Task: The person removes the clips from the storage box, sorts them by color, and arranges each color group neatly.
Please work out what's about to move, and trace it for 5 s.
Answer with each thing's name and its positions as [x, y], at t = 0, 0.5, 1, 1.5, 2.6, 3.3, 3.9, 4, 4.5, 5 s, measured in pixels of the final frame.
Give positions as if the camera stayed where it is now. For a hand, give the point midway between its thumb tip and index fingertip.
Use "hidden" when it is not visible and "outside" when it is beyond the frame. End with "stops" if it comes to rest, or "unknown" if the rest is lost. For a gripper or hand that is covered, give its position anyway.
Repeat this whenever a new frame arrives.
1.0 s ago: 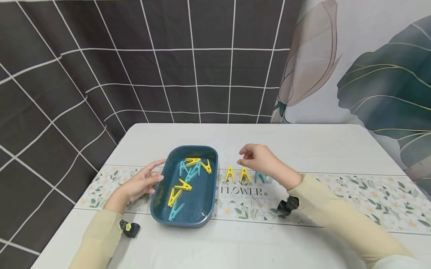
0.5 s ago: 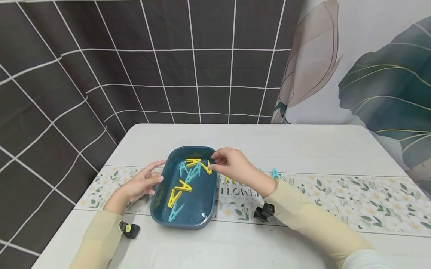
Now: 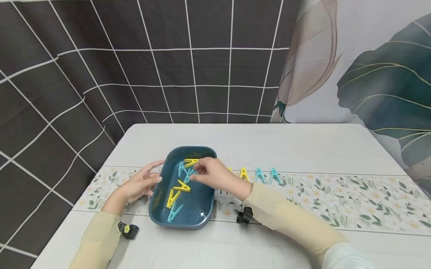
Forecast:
yellow clip: [182, 187] [182, 187] [180, 186] [180, 187] [176, 184] [182, 177] [197, 170] [201, 169] [219, 176] [226, 192]
right hand: [194, 176] [187, 181] [188, 191] [188, 190] [178, 184] [182, 174] [197, 167] [201, 166] [220, 172] [228, 190]

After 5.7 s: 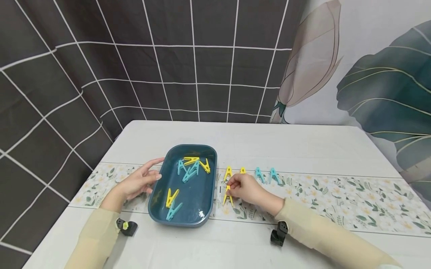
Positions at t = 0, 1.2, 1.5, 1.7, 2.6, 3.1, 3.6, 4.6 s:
yellow clip: [171, 198] [171, 198] [171, 198] [171, 198] [168, 193] [172, 202] [178, 203] [180, 191]
right hand: [230, 192] [208, 181] [191, 186] [181, 192] [171, 209] [176, 205] [180, 202] [178, 192]

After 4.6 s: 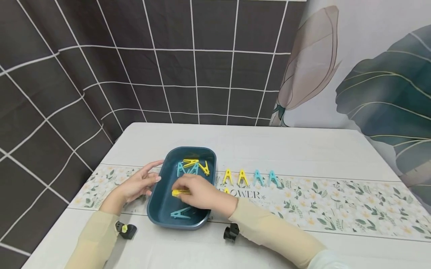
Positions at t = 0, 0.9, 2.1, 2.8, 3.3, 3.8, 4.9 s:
yellow clip: [179, 193] [221, 173] [243, 198] stops
right hand: [177, 194] [223, 169] [245, 193] [245, 193] [240, 188] [223, 183] [179, 216]

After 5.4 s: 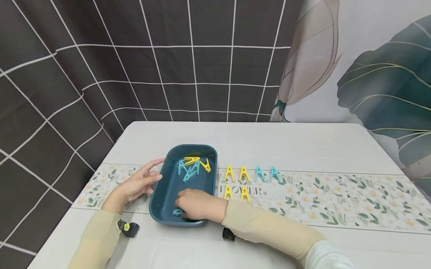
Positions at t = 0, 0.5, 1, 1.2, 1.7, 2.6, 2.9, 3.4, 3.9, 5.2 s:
teal clip: [178, 212] [174, 207] [170, 204] [174, 199] [194, 186] [238, 175] [246, 178] [253, 183] [259, 191] [260, 200]
right hand: [182, 215] [177, 208] [173, 205] [176, 201] [195, 188] [239, 175] [249, 178] [256, 181] [262, 187] [264, 186]

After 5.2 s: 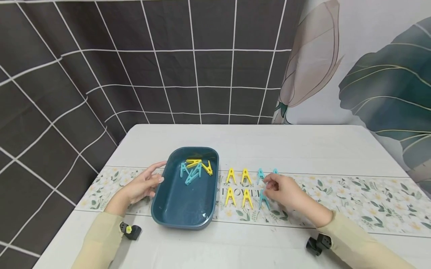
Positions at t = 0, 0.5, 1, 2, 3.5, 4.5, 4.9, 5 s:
yellow clip: [207, 169] [207, 169] [207, 169] [207, 170] hidden [209, 185] stops
right hand: [266, 188] [251, 179] [226, 175] [203, 171] [198, 171] [199, 171] [195, 169] [195, 169]

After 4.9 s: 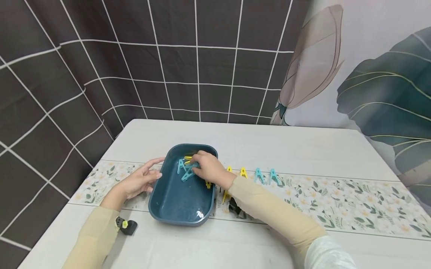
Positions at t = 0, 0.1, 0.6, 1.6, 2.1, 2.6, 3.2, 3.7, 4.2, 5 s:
teal clip: [193, 166] [194, 166] [198, 163] [224, 162] [242, 173] [258, 181] [276, 190] [279, 195] stops
right hand: [193, 166] [193, 166] [198, 163] [225, 162] [244, 170] [262, 179] [279, 185] [282, 191] [281, 192] [272, 182]

